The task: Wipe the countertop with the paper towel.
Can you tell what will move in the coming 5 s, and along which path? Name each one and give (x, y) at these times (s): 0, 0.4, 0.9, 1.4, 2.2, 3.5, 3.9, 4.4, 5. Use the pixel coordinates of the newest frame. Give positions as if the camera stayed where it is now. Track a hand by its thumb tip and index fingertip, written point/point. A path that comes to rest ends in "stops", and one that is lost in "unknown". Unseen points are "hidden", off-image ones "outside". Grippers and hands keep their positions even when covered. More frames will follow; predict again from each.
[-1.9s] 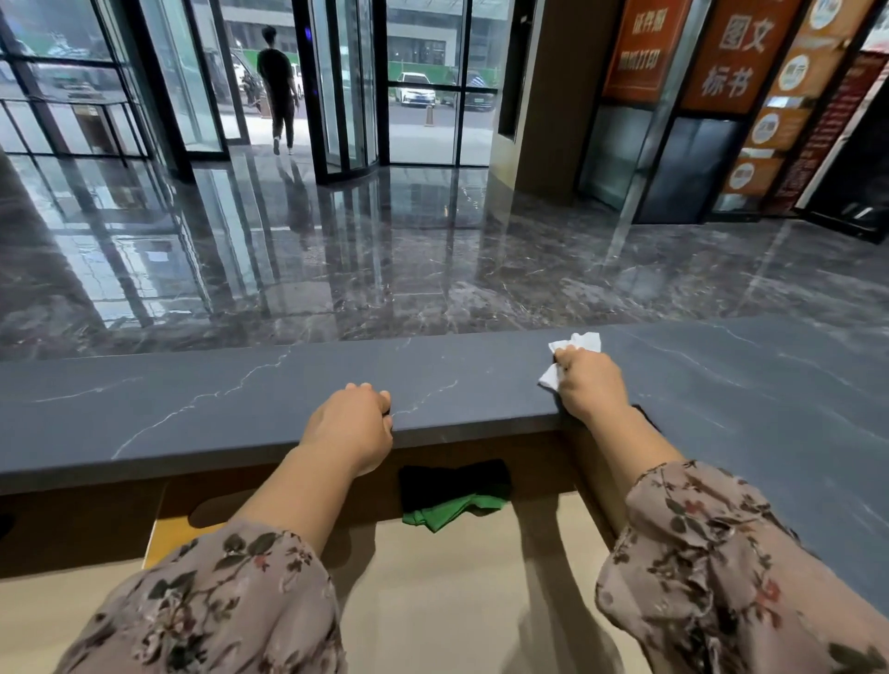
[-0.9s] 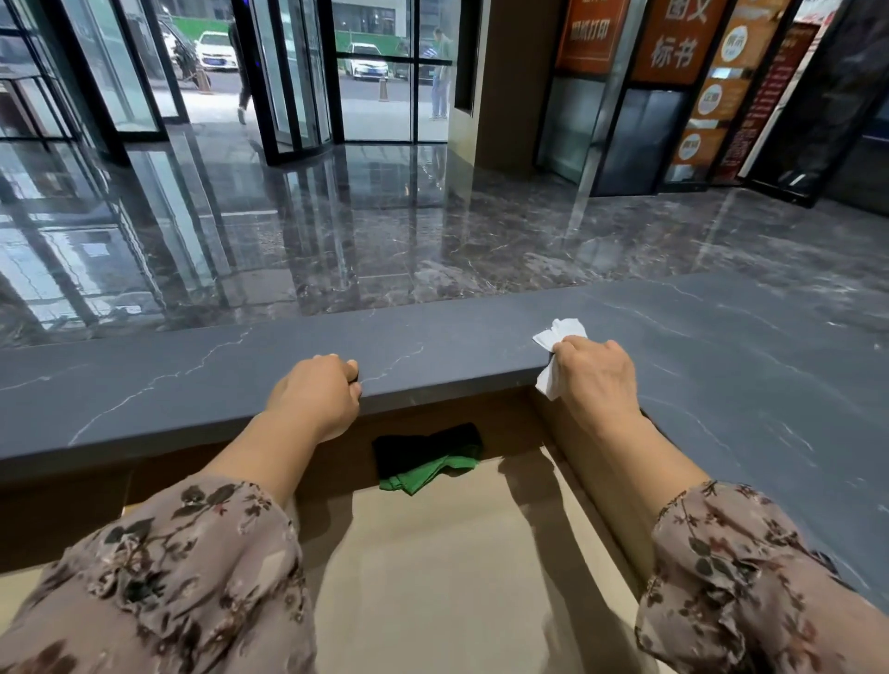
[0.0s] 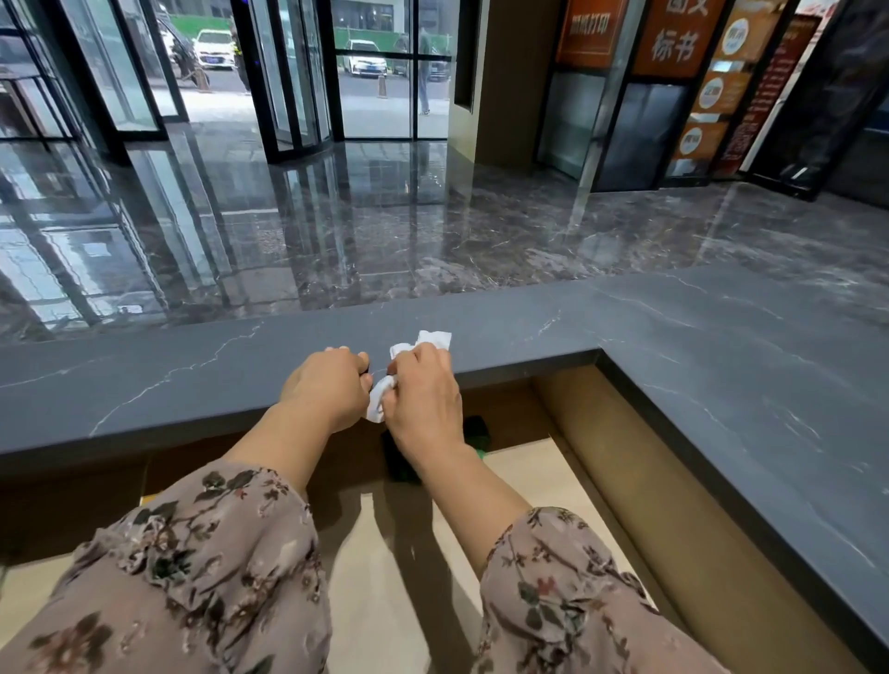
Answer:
white paper towel: (410, 361) (506, 351) (522, 345) (439, 359) (423, 340) (638, 295) (576, 293) (645, 278) (640, 296)
left hand: (363, 368)/(359, 361) (363, 368)/(356, 363) (364, 367)/(359, 359) (364, 365)/(359, 355) (370, 377)/(369, 358) (619, 338)/(601, 337) (620, 343)/(594, 323) stops
right hand: (392, 378)/(395, 358) (516, 360)/(513, 359) (524, 361)/(513, 348) (459, 390)/(430, 354) (427, 352)/(409, 338) (661, 310)/(659, 313) (590, 306)/(582, 305) (659, 285)/(640, 275) (660, 285)/(650, 284)

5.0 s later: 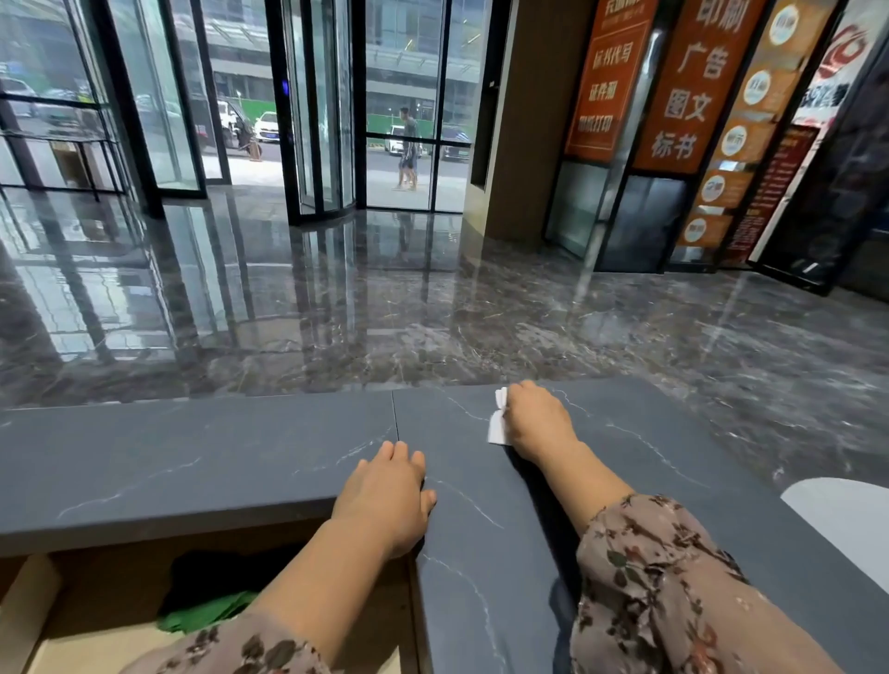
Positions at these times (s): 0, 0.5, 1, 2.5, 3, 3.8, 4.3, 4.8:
white paper towel: (500, 416) (476, 416) (468, 413) (560, 391) (552, 426) (677, 465) (642, 492) (679, 510)
left hand: (430, 482)/(419, 443) (428, 482)/(419, 440) (428, 482)/(419, 442) (425, 483)/(412, 462) (454, 508)/(449, 491) (547, 624)/(489, 551) (547, 620)/(482, 557) (547, 619)/(491, 595)
right hand: (520, 406)/(515, 401) (489, 403)/(491, 402) (494, 408)/(495, 393) (574, 411)/(547, 376) (549, 442)/(536, 416) (686, 491)/(668, 461) (668, 525)/(623, 476) (682, 535)/(659, 495)

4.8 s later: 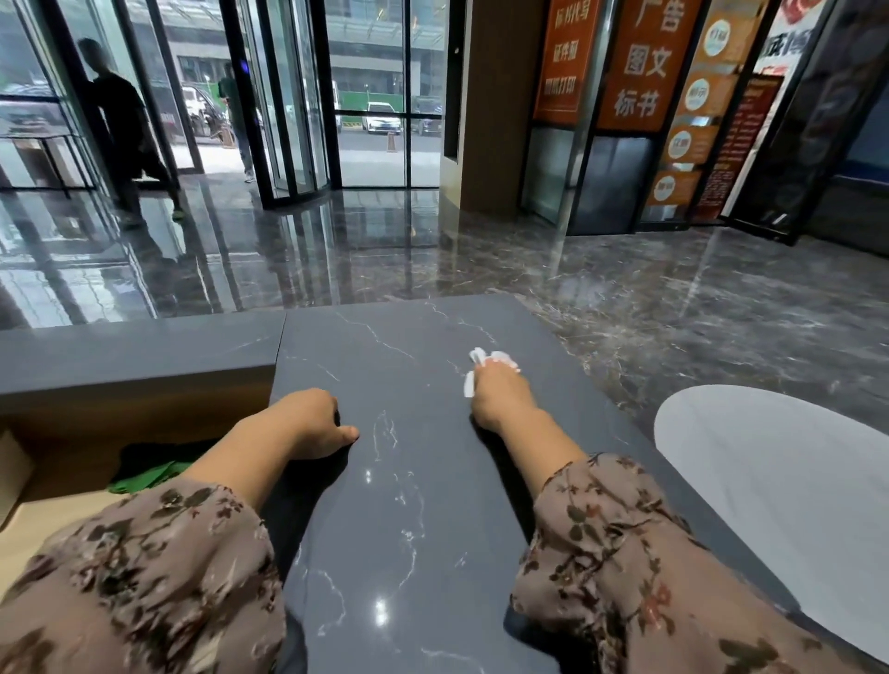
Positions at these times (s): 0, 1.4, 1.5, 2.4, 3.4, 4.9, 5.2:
white paper towel: (485, 367) (547, 432) (598, 431) (637, 471) (709, 543) (414, 640) (263, 630)
left hand: (356, 425)/(327, 421) (380, 550)/(361, 473) (381, 547)/(363, 468) (394, 562)/(357, 478) (401, 591)/(389, 516) (331, 566)/(342, 507) (235, 578)/(266, 550)
right hand: (482, 382)/(475, 360) (555, 468)/(532, 419) (617, 471)/(586, 437) (671, 531)/(637, 449) (744, 608)/(697, 544) outside/(394, 589) outside/(248, 621)

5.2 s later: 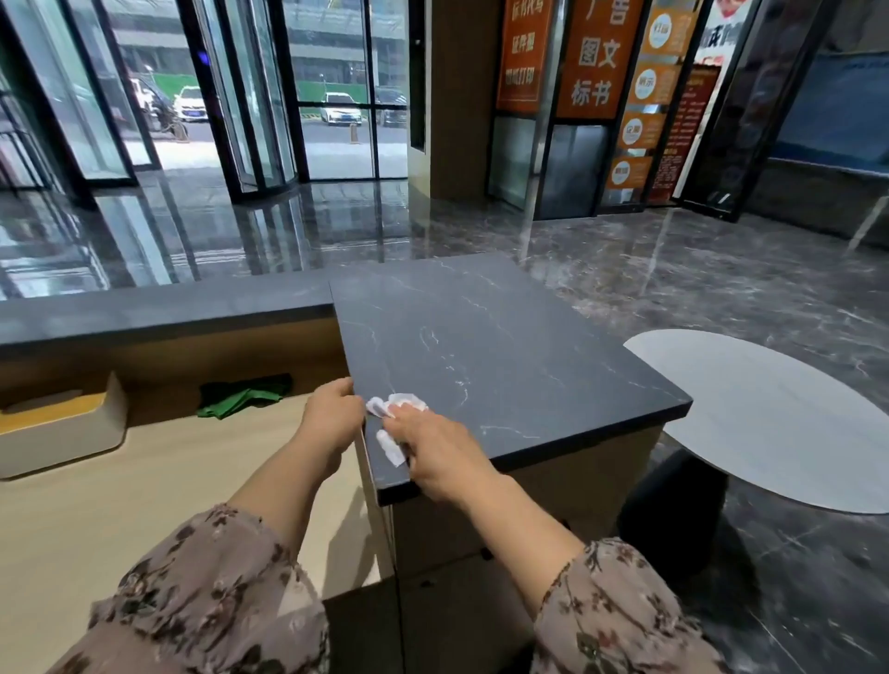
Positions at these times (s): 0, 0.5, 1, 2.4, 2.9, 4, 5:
white paper towel: (393, 418) (479, 377) (435, 367) (378, 324) (461, 308) (472, 285) (441, 272)
left hand: (364, 403)/(378, 391) (369, 394)/(388, 394) (341, 382)/(351, 387) (323, 330)/(349, 344) (318, 314)/(336, 329) (325, 304)/(336, 315) (334, 282)/(358, 290)
right hand: (411, 441)/(382, 417) (488, 396)/(472, 371) (449, 382)/(417, 362) (377, 341)/(372, 319) (460, 317)/(454, 308) (473, 299)/(473, 287) (452, 282)/(436, 263)

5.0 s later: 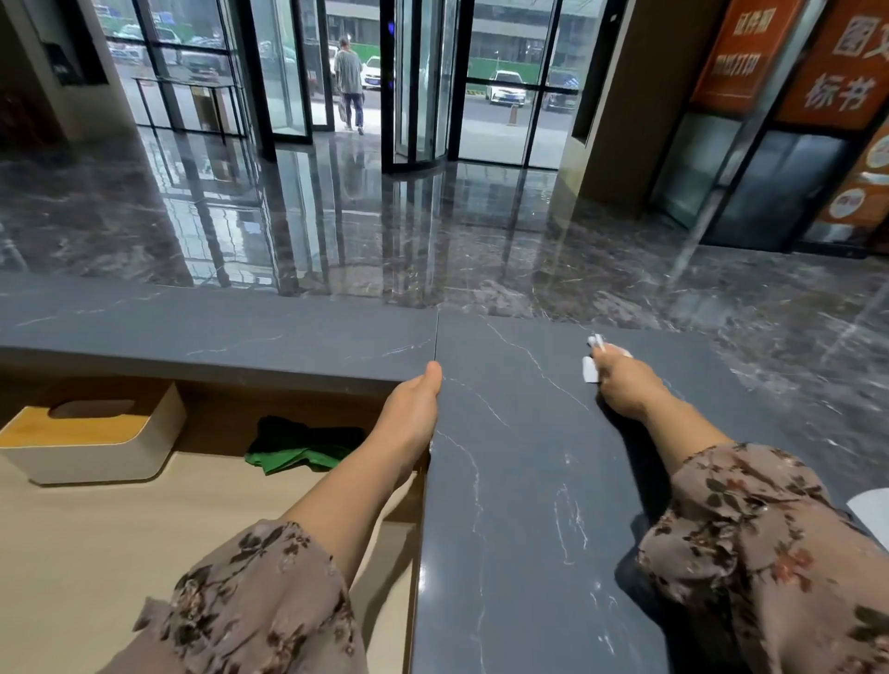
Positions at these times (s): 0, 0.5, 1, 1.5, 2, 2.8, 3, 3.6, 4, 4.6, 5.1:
white paper towel: (597, 357) (502, 333) (540, 329) (515, 324) (432, 379) (424, 433) (419, 474) (397, 649) (419, 497) (405, 603) outside
left hand: (434, 365)/(467, 386) (442, 366)/(462, 406) (452, 375)/(451, 414) (445, 394)/(471, 379) (424, 411)/(443, 404) (375, 454)/(388, 451) (376, 477)/(407, 474) outside/(379, 638) (358, 562)/(384, 533) (328, 671)/(378, 635) outside
right hand: (612, 380)/(591, 338) (506, 350)/(497, 355) (547, 348)/(531, 320) (521, 334)/(516, 323) (450, 399)/(416, 374) (428, 454)/(412, 450) (418, 524)/(416, 530) outside (416, 549)/(403, 545) outside outside

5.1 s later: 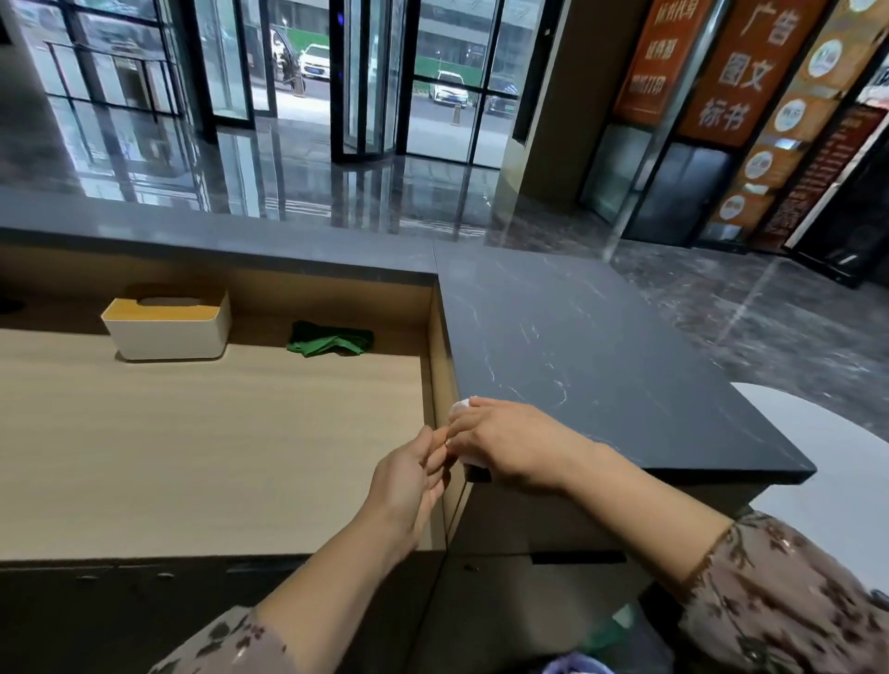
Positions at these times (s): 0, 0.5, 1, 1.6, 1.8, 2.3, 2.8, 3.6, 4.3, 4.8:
white paper towel: (461, 414) (460, 398) (483, 441) (687, 449) (658, 450) (789, 447) (735, 457) (689, 448) (621, 624) outside
left hand: (425, 430)/(456, 425) (416, 402)/(434, 411) (450, 398)/(479, 412) (591, 454)/(586, 417) (619, 470)/(616, 442) (635, 466)/(628, 444) (630, 465)/(622, 452) (595, 473)/(604, 475) (584, 630)/(603, 604) outside
right hand: (460, 449)/(443, 451) (455, 427)/(447, 434) (490, 484)/(463, 461) (672, 485)/(669, 437) (643, 481)/(642, 439) (792, 472)/(775, 440) (724, 483)/(695, 457) (672, 455)/(659, 440) (624, 649)/(612, 605) outside

